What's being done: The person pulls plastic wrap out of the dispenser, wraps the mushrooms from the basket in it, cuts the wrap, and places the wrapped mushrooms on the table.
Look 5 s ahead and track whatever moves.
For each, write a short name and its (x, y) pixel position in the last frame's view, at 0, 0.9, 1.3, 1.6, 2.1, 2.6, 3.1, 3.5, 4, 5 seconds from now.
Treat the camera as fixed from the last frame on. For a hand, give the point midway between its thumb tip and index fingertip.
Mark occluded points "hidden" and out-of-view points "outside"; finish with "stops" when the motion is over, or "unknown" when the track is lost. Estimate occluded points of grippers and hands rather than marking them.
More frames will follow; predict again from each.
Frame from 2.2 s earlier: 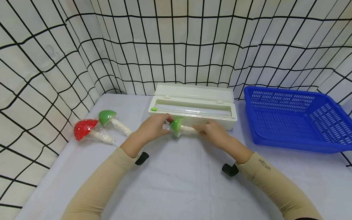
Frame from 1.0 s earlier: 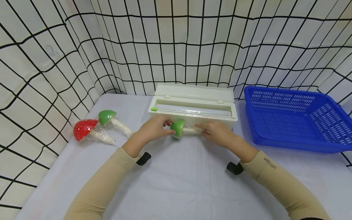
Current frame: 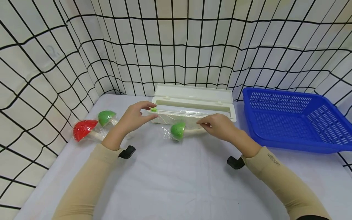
sheet of clear plastic wrap: (183, 125) (170, 127) stops
small green cutter slider: (153, 110) (153, 110) (154, 110) (152, 110) (153, 110) (156, 110) (159, 110) (165, 110) (167, 111) (175, 112)
right hand: (193, 124) (157, 110) (150, 109) (147, 110) (149, 109) (152, 110) (156, 110) (160, 111) (163, 111) (171, 112)

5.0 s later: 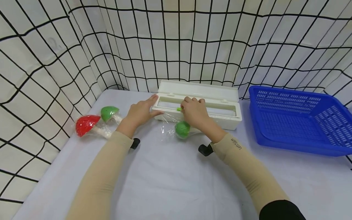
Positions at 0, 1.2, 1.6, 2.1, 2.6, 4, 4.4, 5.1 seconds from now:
small green cutter slider: (179, 109) (195, 111) (195, 111) (207, 112) (218, 114) hidden hidden hidden
right hand: (175, 110) (190, 112) (192, 112) (203, 112) (215, 113) (230, 116) stops

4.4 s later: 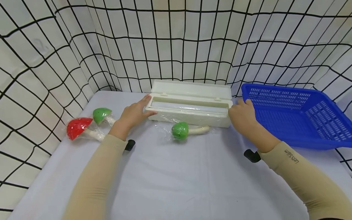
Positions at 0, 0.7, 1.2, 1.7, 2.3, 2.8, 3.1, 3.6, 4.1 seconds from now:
sheet of clear plastic wrap: (184, 126) (184, 126) (184, 126) (184, 126) (188, 131) (189, 134) (189, 135) (187, 139) (187, 140)
left hand: (148, 103) (148, 104) (147, 104) (144, 107) (149, 116) (151, 118) (150, 119) (150, 127) (148, 133)
right hand: (228, 115) (226, 114) (221, 114) (212, 115) (210, 123) (201, 139) (195, 144) (195, 147) (196, 147)

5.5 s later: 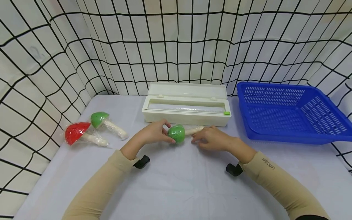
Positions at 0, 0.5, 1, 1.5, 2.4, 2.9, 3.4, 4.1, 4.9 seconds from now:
green-capped toy mushroom: (182, 133) (181, 131) (181, 129) (179, 128) (178, 129) (181, 127) (182, 126) (179, 124) (178, 128)
sheet of clear plastic wrap: (183, 133) (182, 132) (183, 128) (182, 127) (179, 129) (182, 127) (182, 126) (179, 124) (178, 128)
left hand: (165, 134) (159, 132) (165, 130) (163, 128) (161, 129) (163, 125) (162, 125) (159, 123) (157, 124)
right hand: (189, 143) (191, 141) (191, 143) (192, 133) (186, 133) (190, 134) (191, 134) (188, 130) (189, 141)

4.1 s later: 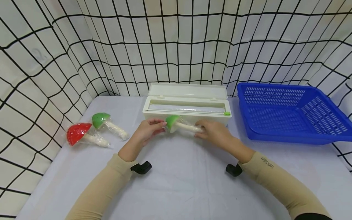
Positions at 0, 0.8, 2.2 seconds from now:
right hand: (189, 130) (189, 141) unknown

